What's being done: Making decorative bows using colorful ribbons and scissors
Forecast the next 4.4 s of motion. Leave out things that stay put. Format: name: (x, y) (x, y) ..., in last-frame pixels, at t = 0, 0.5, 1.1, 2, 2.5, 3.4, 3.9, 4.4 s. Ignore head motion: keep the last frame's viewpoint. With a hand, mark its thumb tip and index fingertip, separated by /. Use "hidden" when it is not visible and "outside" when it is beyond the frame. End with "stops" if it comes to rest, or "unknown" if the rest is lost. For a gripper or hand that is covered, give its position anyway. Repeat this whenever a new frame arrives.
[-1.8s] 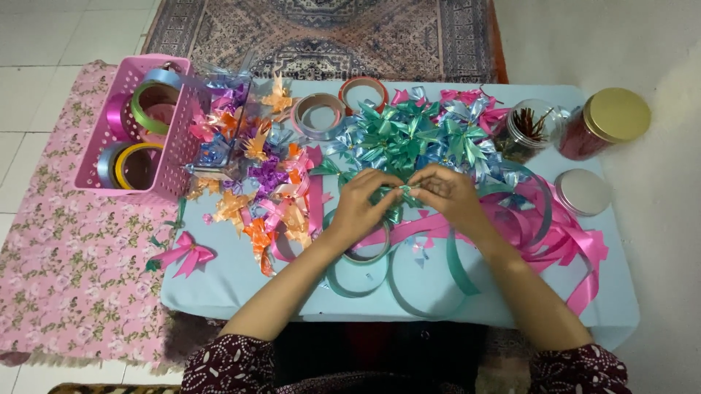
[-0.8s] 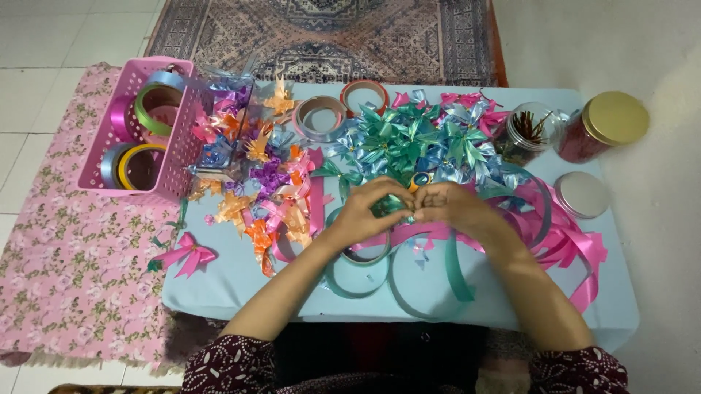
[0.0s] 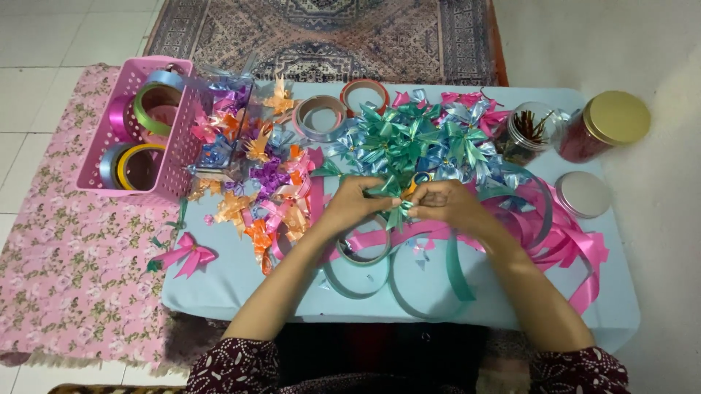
left hand: (390, 203)/(389, 196) (393, 201)/(390, 197) (394, 214)/(394, 208) (397, 203)/(394, 194) (399, 204)/(395, 202) (403, 210)/(401, 204) (399, 206)/(397, 200) (403, 212)/(399, 204)
right hand: (413, 214)/(413, 210) (415, 213)/(415, 206) (414, 215)/(417, 215) (411, 210)/(413, 212) (410, 196)/(408, 189) (406, 198)/(412, 200) (405, 198)/(413, 201) (400, 204)/(404, 203)

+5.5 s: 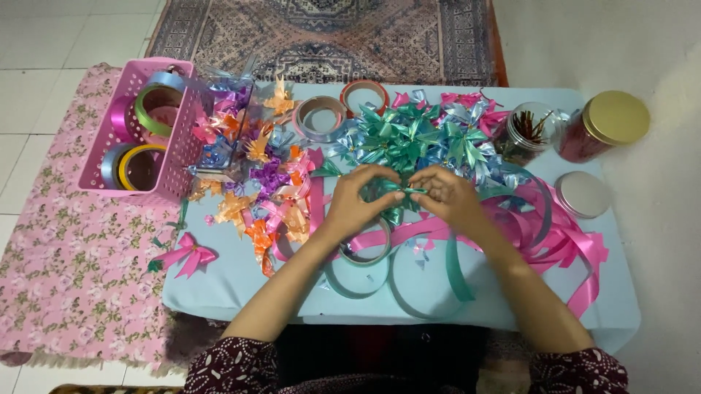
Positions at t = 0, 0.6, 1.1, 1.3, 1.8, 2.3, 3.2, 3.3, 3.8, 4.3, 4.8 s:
teal ribbon bow: (402, 195) (404, 193) (404, 188) (404, 191) (400, 190) (385, 174) (399, 199) (398, 199) (393, 197) (397, 198) (398, 202)
left hand: (402, 196)/(399, 178) (406, 200)/(402, 185) (399, 195)/(396, 186) (399, 192)/(395, 185) (396, 181)/(390, 181) (372, 168)/(365, 165) (394, 199)/(388, 193) (394, 197)/(387, 191) (392, 190)/(385, 185) (391, 193)/(383, 195) (387, 202)/(381, 201)
right hand: (416, 198)/(412, 181) (413, 198)/(414, 183) (408, 195)/(410, 180) (410, 192)/(414, 190) (410, 192)/(414, 192) (410, 183)/(410, 170) (409, 198)/(409, 193) (406, 197)/(407, 192) (395, 203)/(395, 200) (404, 198)/(406, 192) (411, 201)/(409, 194)

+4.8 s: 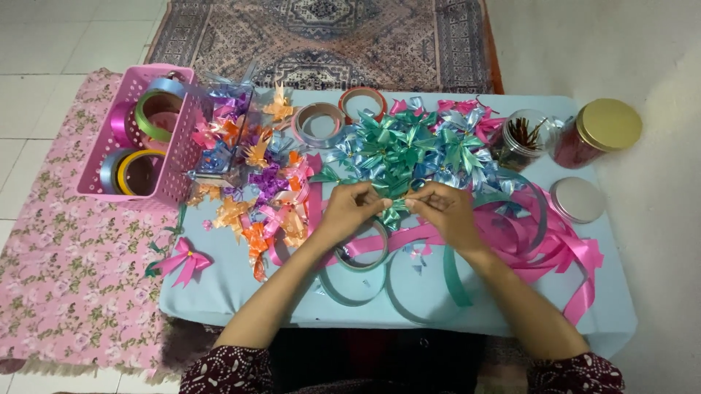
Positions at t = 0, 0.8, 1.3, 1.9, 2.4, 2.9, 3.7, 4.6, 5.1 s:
teal ribbon bow: (396, 206) (396, 201) (389, 200) (395, 200) (397, 202) (400, 197) (400, 229) (395, 201) (399, 205)
left hand: (386, 206)/(379, 205) (393, 209)/(383, 207) (392, 207)/(384, 210) (396, 202)/(389, 185) (397, 204)/(391, 198) (409, 214)/(398, 183) (400, 225)/(399, 227) (394, 200)/(386, 187) (392, 201)/(385, 196)
right hand: (409, 204)/(407, 198) (409, 197)/(408, 193) (393, 206)/(395, 199) (402, 203)/(404, 206) (400, 204)/(407, 206) (411, 196)/(414, 200) (390, 222)/(391, 221) (399, 204)/(403, 200) (410, 202)/(414, 186)

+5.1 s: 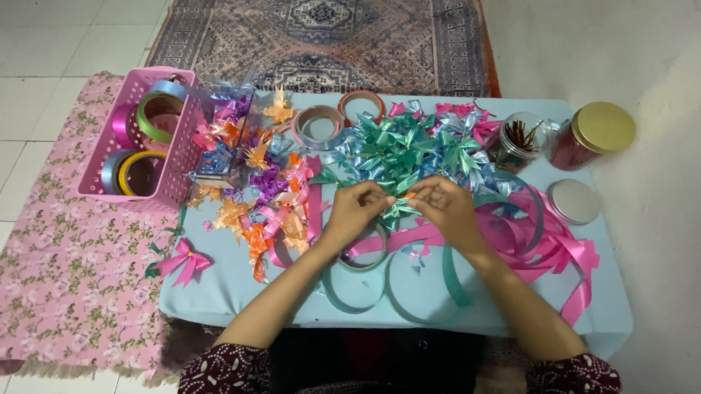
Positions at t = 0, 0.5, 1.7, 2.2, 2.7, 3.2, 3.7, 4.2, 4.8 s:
teal ribbon bow: (399, 207) (399, 205) (438, 154) stops
long teal ribbon strip: (450, 277) (450, 277) (450, 277) (456, 211) (381, 193) (378, 191) (366, 191) (367, 191) (383, 219)
left hand: (391, 203)/(385, 197) (388, 206)/(384, 204) (376, 190)/(383, 181) (386, 199)/(393, 191) (378, 192)/(383, 192) (345, 169)/(352, 161) (320, 158)/(323, 155) (300, 152)/(306, 152) (376, 192)/(381, 196)
right hand: (410, 204)/(414, 189) (411, 204)/(417, 200) (473, 204)/(457, 198) (451, 182)/(450, 175) (398, 216)/(400, 202) (417, 196)/(414, 188) (411, 205)/(405, 200) (429, 190)/(423, 189) (418, 204)/(411, 200)

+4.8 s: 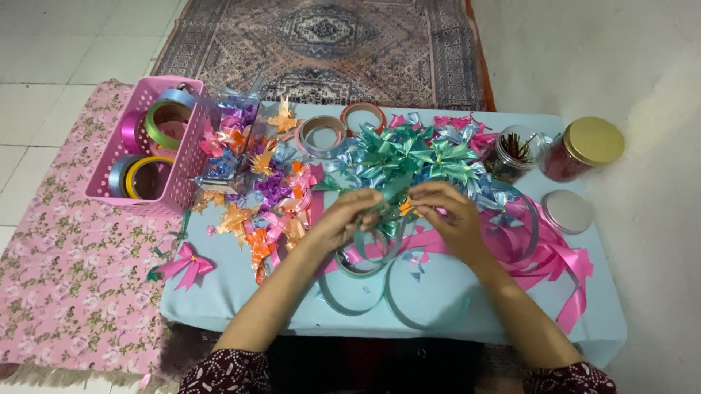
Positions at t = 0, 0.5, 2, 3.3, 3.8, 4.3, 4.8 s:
long teal ribbon strip: (386, 219) (389, 228) (383, 232) (382, 237) stops
left hand: (377, 194)/(382, 198) (394, 223)/(408, 220) (402, 215)/(393, 231) (396, 220)/(399, 218) (395, 220)/(401, 217) (400, 219)/(404, 214) (396, 217)/(401, 211)

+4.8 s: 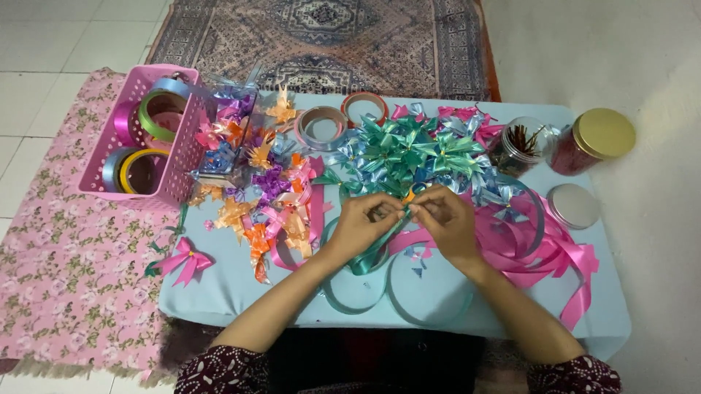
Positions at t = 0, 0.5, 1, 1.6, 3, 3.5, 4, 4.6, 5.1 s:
long teal ribbon strip: (381, 241) (378, 240) (370, 227) (358, 217) (369, 212) (370, 212) (370, 217) (376, 221) (381, 239)
small orange-handled scissors: (410, 197) (410, 197) (409, 203) (416, 199) (398, 217) (399, 216) (403, 200) (406, 195) (407, 193)
left hand: (398, 215)/(403, 209) (398, 212)/(400, 209) (388, 198)/(388, 192) (371, 184)/(367, 178) (377, 193)/(375, 188) (377, 192)/(376, 188) (383, 188)/(381, 184) (391, 197)/(386, 178) (400, 216)/(406, 193)
right hand: (414, 207)/(417, 203) (408, 210)/(419, 192) (429, 201)/(412, 196) (424, 214)/(419, 188) (402, 236)/(392, 208) (405, 232)/(396, 206) (407, 218)/(403, 191) (417, 202)/(416, 195) (407, 212)/(401, 208)

